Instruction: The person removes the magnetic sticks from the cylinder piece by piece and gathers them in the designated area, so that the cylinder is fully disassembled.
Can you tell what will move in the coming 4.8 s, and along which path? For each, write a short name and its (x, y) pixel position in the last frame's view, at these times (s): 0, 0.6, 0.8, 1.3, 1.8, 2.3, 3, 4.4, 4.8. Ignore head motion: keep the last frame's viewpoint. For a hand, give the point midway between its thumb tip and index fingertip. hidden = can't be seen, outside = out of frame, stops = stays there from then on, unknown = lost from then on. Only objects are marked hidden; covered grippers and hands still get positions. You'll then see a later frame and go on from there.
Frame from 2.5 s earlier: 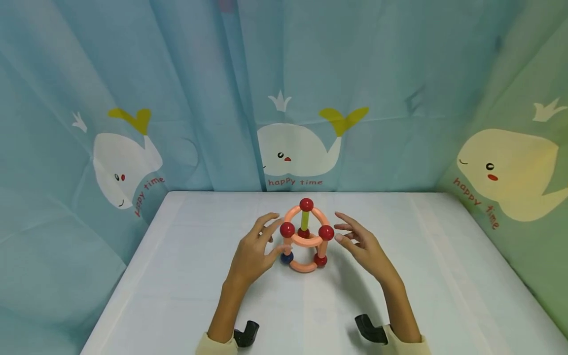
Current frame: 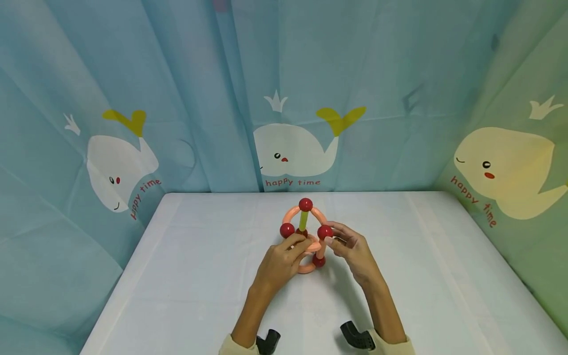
curved peach magnetic stick: (308, 248) (305, 251) (303, 250) (299, 248) (295, 246) (295, 247) (316, 250) (323, 248) (326, 248)
red magnetic ball: (287, 231) (287, 232) (287, 231) (287, 231) (289, 231) (289, 232) (304, 242) (308, 242) (309, 243)
straight peach magnetic stick: (285, 247) (285, 247) (285, 247) (285, 247) (285, 247) (286, 248) (302, 258) (307, 259) (307, 259)
left hand: (323, 249) (321, 254) (318, 255) (314, 245) (303, 233) (300, 232) (316, 244) stops
right hand: (335, 233) (334, 234) (334, 233) (339, 231) (331, 256) (327, 259) (334, 246) (324, 248) (326, 249)

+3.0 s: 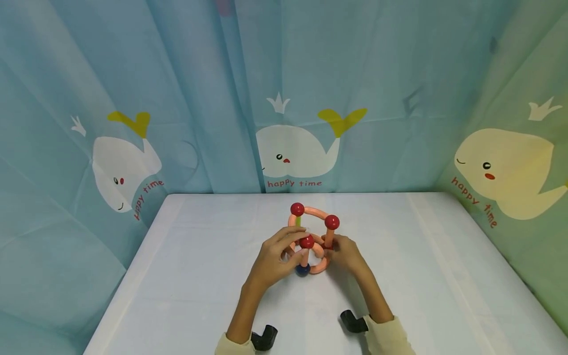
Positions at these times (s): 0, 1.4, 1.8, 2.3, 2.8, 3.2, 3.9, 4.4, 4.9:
curved peach magnetic stick: (318, 249) (325, 247) (329, 247) (333, 247) (332, 248) (332, 248) (343, 245) (356, 249) (356, 259)
right hand: (335, 246) (326, 248) (328, 249) (331, 248) (331, 248) (331, 248) (342, 245) (358, 240) (364, 248)

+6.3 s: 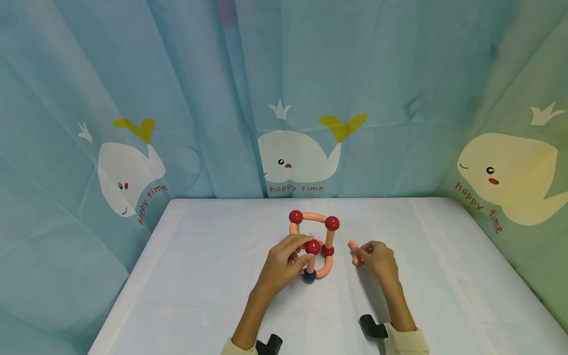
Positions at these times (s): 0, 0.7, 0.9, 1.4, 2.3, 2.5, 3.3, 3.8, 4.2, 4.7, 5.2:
straight peach magnetic stick: (311, 263) (311, 263) (311, 263) (310, 264) (320, 268) stops
right hand: (371, 252) (374, 249) (366, 247) (342, 259) (338, 251) (338, 250) (338, 241) (331, 253) (330, 253) (330, 251) (331, 256)

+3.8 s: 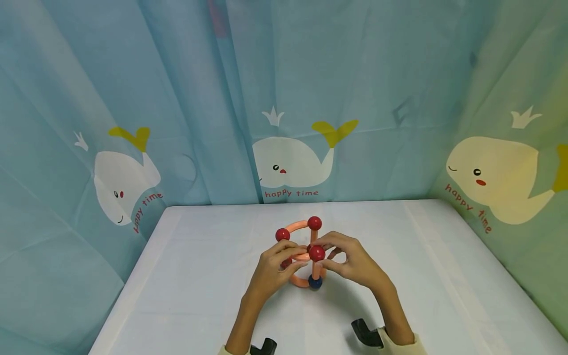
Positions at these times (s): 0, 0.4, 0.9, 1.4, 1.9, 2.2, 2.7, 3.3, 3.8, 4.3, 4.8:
red magnetic ball: (317, 253) (316, 253) (316, 251) (317, 254) (317, 256) (318, 256) (317, 257) (317, 257) (319, 255) (324, 251) (339, 237)
left hand: (317, 259) (317, 258) (317, 261) (316, 261) (316, 265) (323, 269) (332, 271) stops
right hand: (325, 255) (325, 255) (325, 253) (326, 258) (326, 259) (326, 260) (325, 262) (325, 261) (326, 259) (332, 254) (347, 238)

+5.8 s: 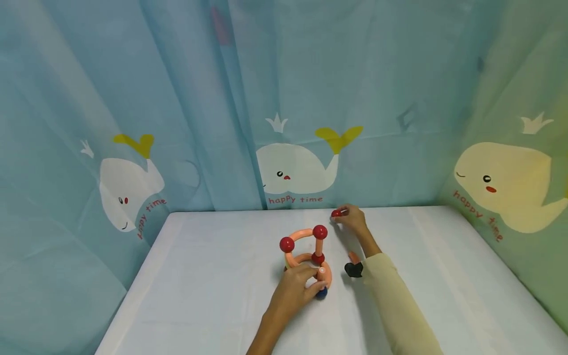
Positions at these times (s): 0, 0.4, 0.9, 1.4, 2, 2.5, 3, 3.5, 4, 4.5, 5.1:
straight peach magnetic stick: (321, 278) (321, 278) (321, 278) (321, 278) (321, 278) (321, 278) (321, 278) (322, 277) (335, 274) stops
left hand: (335, 283) (334, 283) (334, 282) (334, 282) (335, 282) (335, 287) (331, 295) stops
right hand: (346, 216) (341, 213) (340, 212) (341, 213) (351, 211) (347, 248) (327, 279) (329, 285) (337, 281) stops

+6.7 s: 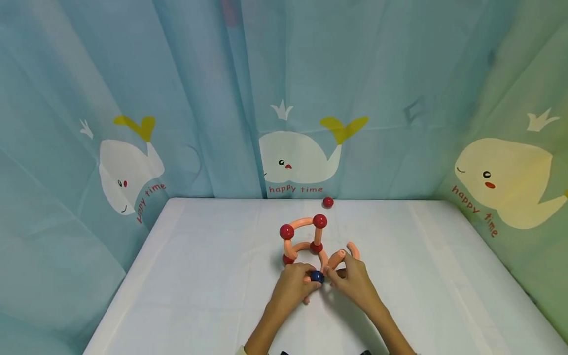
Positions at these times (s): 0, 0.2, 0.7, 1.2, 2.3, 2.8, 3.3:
straight peach magnetic stick: (335, 260) (336, 260) (350, 248) (383, 245) (422, 262) stops
right hand: (337, 269) (339, 268) (356, 252) (392, 247) (436, 264) stops

